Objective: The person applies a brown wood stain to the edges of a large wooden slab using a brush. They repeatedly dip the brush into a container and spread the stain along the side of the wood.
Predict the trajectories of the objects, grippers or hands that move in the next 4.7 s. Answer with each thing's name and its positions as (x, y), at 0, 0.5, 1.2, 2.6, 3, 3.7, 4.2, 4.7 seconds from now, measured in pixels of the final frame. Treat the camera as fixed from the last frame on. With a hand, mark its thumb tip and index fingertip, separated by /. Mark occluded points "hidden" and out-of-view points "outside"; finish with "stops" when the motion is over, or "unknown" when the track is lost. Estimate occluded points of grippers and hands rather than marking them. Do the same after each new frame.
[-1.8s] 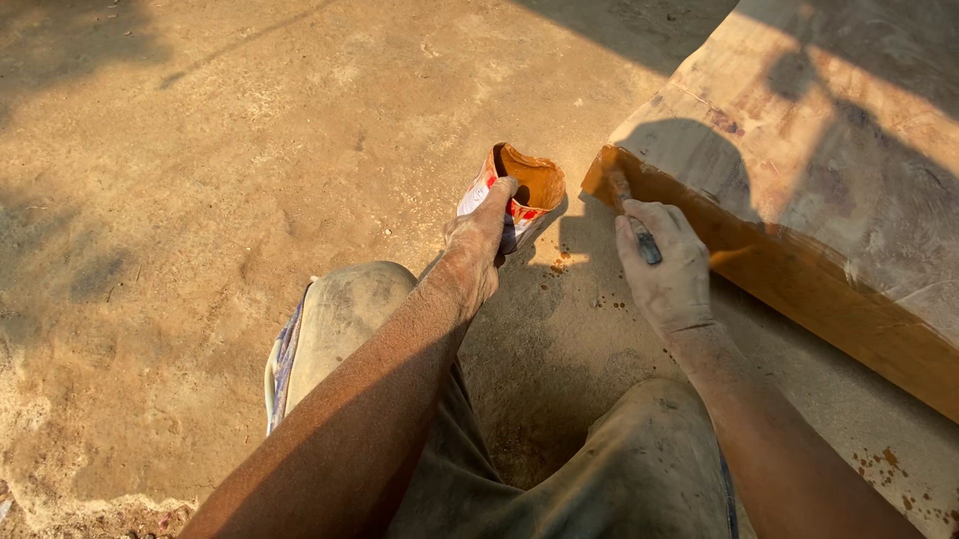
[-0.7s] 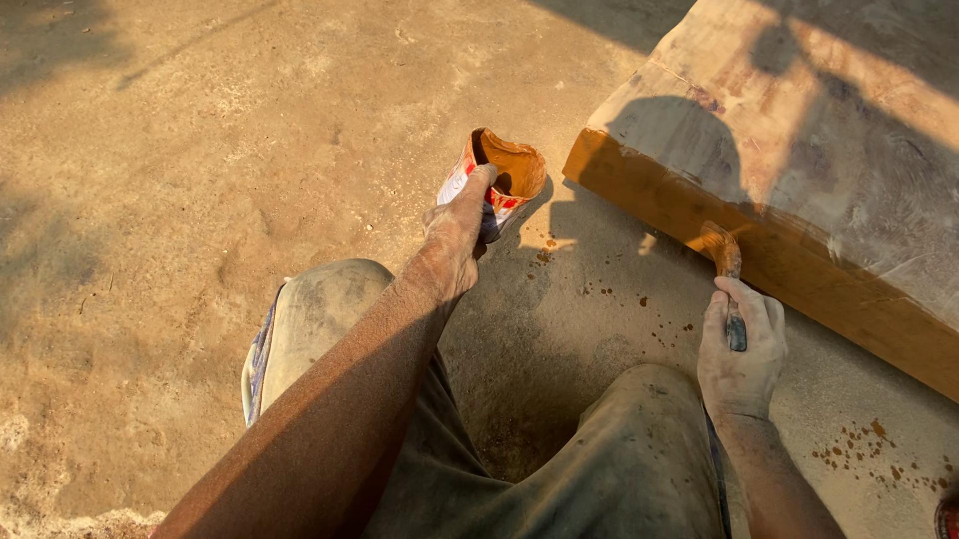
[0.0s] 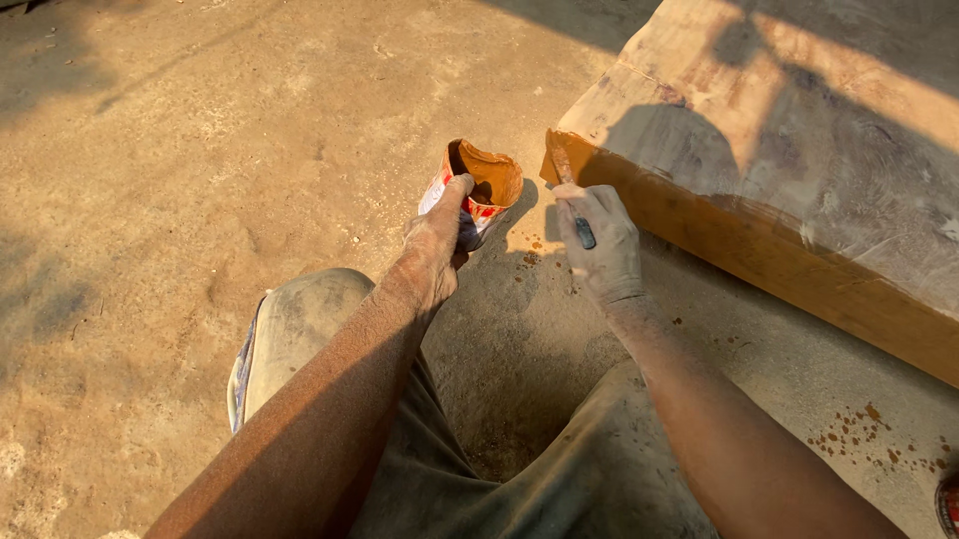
black-handled paintbrush: (569, 189) (617, 212) (606, 212) (606, 204) (595, 208) (606, 250) (688, 259) (666, 235)
right hand: (565, 211)/(561, 198) (610, 235)/(607, 220) (595, 236)/(595, 225) (582, 230)/(584, 220) (583, 224)/(579, 213) (600, 279)/(608, 261) (653, 271)/(655, 255) (632, 264)/(630, 247)

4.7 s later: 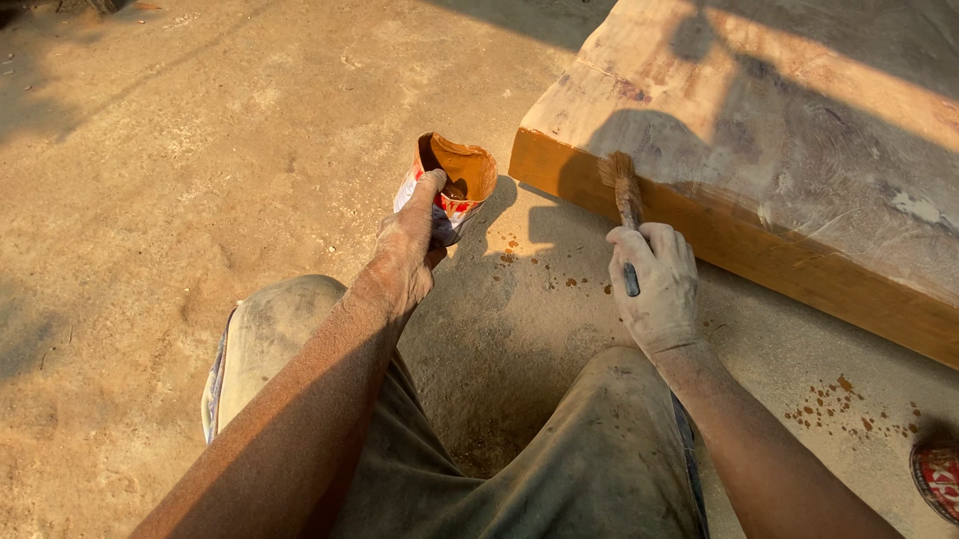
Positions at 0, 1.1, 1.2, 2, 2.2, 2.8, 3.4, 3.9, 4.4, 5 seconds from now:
cut red and white stain container: (450, 184) (448, 175) (446, 179) (449, 181) (446, 178) (438, 175) (443, 166) (442, 172) (431, 165) (432, 171)
black-handled paintbrush: (628, 220) (677, 85) (691, 91) (625, 251) (587, 212) (549, 163) (534, 183) (546, 140) (524, 173) (594, 226)
right hand: (598, 250)/(595, 234) (683, 70)/(691, 73) (677, 89)/(675, 89) (619, 265)/(614, 254) (585, 229)/(578, 220) (540, 197)/(542, 188) (536, 208)/(540, 208) (523, 175)/(518, 163) (526, 205)/(527, 195) (591, 254)/(588, 245)

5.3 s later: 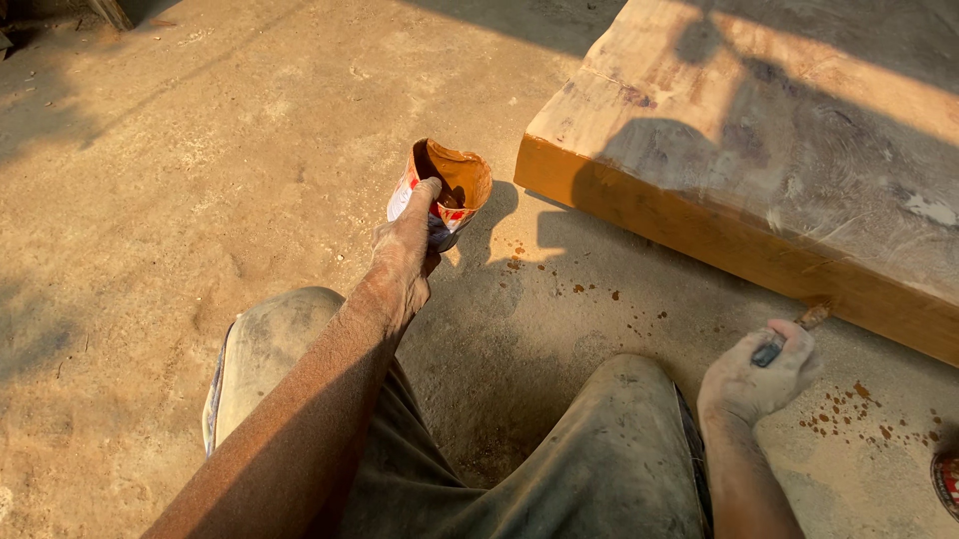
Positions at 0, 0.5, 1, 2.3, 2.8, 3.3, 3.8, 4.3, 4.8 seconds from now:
cut red and white stain container: (444, 190) (443, 193) (438, 198) (452, 197) (457, 196) (482, 199) stops
black-handled paintbrush: (794, 331) (816, 310) (642, 263) (703, 267) (715, 277) (905, 267) (900, 303) (927, 246) (940, 271)
left hand: (435, 186)/(439, 213) (435, 182)/(427, 211) (433, 186)/(430, 211) (446, 189)/(434, 216) (451, 186)/(439, 213) (472, 190)/(469, 214) (470, 189)/(454, 214) stops
right hand: (755, 312)/(754, 303) (776, 307)/(774, 297) (640, 292)/(638, 279) (662, 279)/(662, 264) (691, 296)/(690, 281) (906, 264)/(902, 260) (912, 300)/(907, 298) (950, 234)/(937, 235) (951, 258)/(949, 252)

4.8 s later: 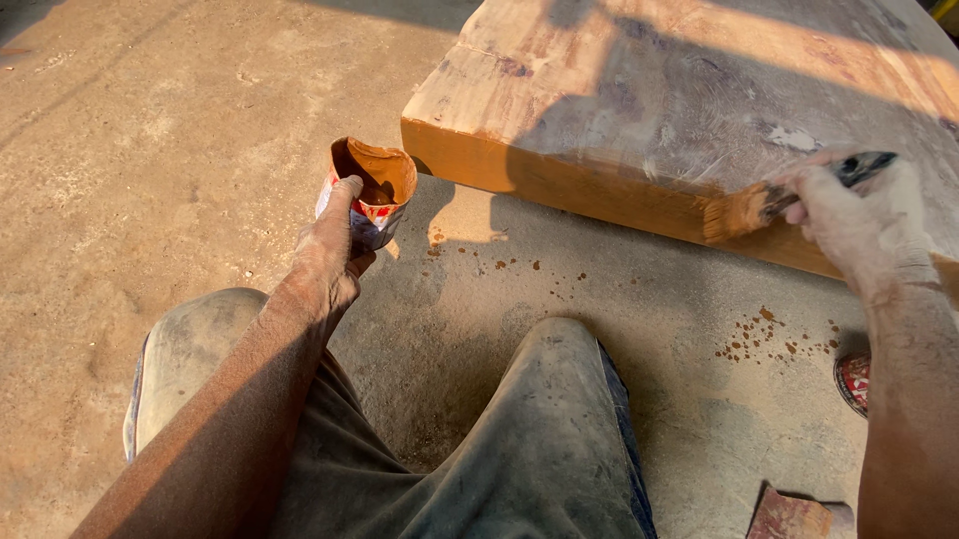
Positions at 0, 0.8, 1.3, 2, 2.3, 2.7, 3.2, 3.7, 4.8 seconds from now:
cut red and white stain container: (369, 190) (371, 189) (372, 185) (370, 186) (370, 187) (371, 186) (369, 186) (376, 183) (426, 188)
black-handled paintbrush: (788, 195) (715, 234) (797, 148) (733, 286) (711, 243) (712, 219) (760, 222) (690, 238) (742, 249)
left hand: (354, 180)/(354, 207) (359, 182)/(367, 206) (356, 178)/(354, 206) (356, 178)/(357, 205) (355, 178)/(365, 201) (356, 178)/(362, 204) (353, 179)/(362, 204) (357, 177)/(368, 205) (394, 185)/(405, 211)
right hand: (795, 182)/(792, 177) (714, 239)/(714, 239) (799, 149)/(802, 139) (748, 281)/(748, 280) (711, 234)/(710, 232) (712, 204)/(711, 206) (765, 212)/(765, 214) (689, 227)/(686, 229) (734, 235)/(736, 234)

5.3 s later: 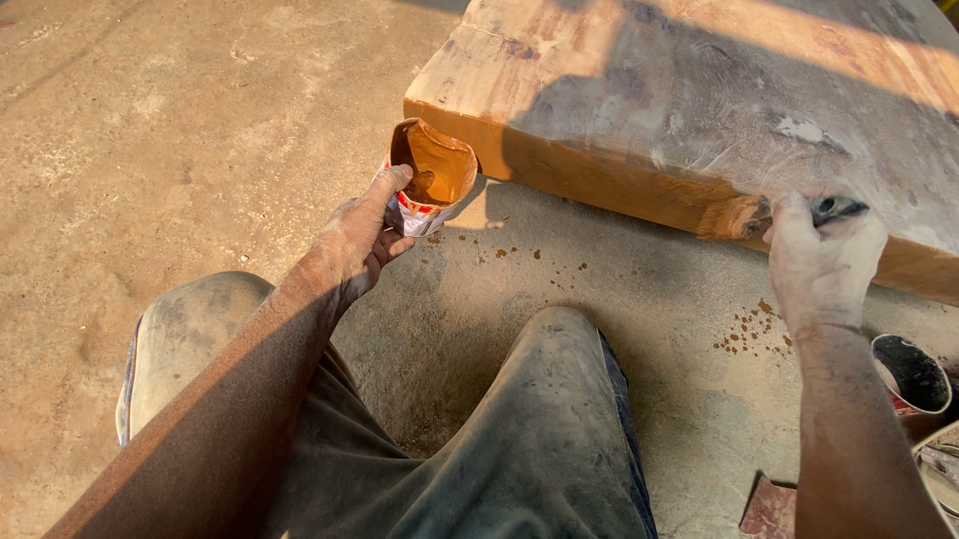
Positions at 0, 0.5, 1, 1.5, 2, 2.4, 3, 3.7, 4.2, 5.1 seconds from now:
black-handled paintbrush: (776, 214) (806, 132) (762, 253) (719, 253) (677, 281) (704, 311) (696, 238) (777, 186) (870, 194) (748, 265)
right hand: (784, 200)/(785, 197) (819, 122)/(820, 126) (776, 243)/(775, 246) (723, 242)/(727, 240) (692, 274)/(687, 271) (723, 307)/(726, 303) (699, 247)/(700, 238) (791, 178)/(792, 172) (896, 194)/(906, 198) (761, 251)/(762, 253)

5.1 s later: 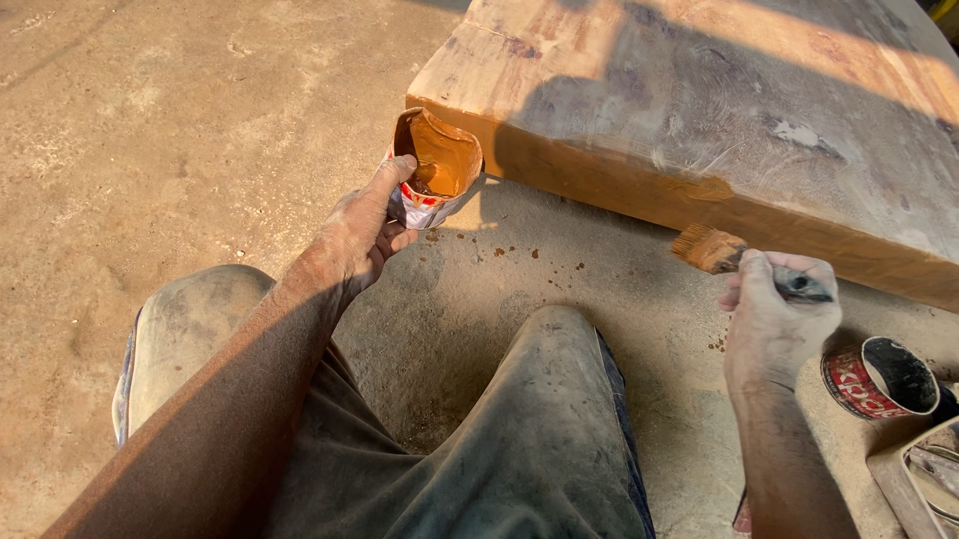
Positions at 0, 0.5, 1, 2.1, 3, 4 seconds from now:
black-handled paintbrush: (748, 265) (753, 243) (785, 113) (759, 272) (712, 271) (834, 129)
right hand: (760, 252)/(762, 254) (769, 227)/(763, 231) (784, 106)/(784, 108) (764, 272)/(771, 266) (710, 277)/(719, 264) (870, 106)/(852, 120)

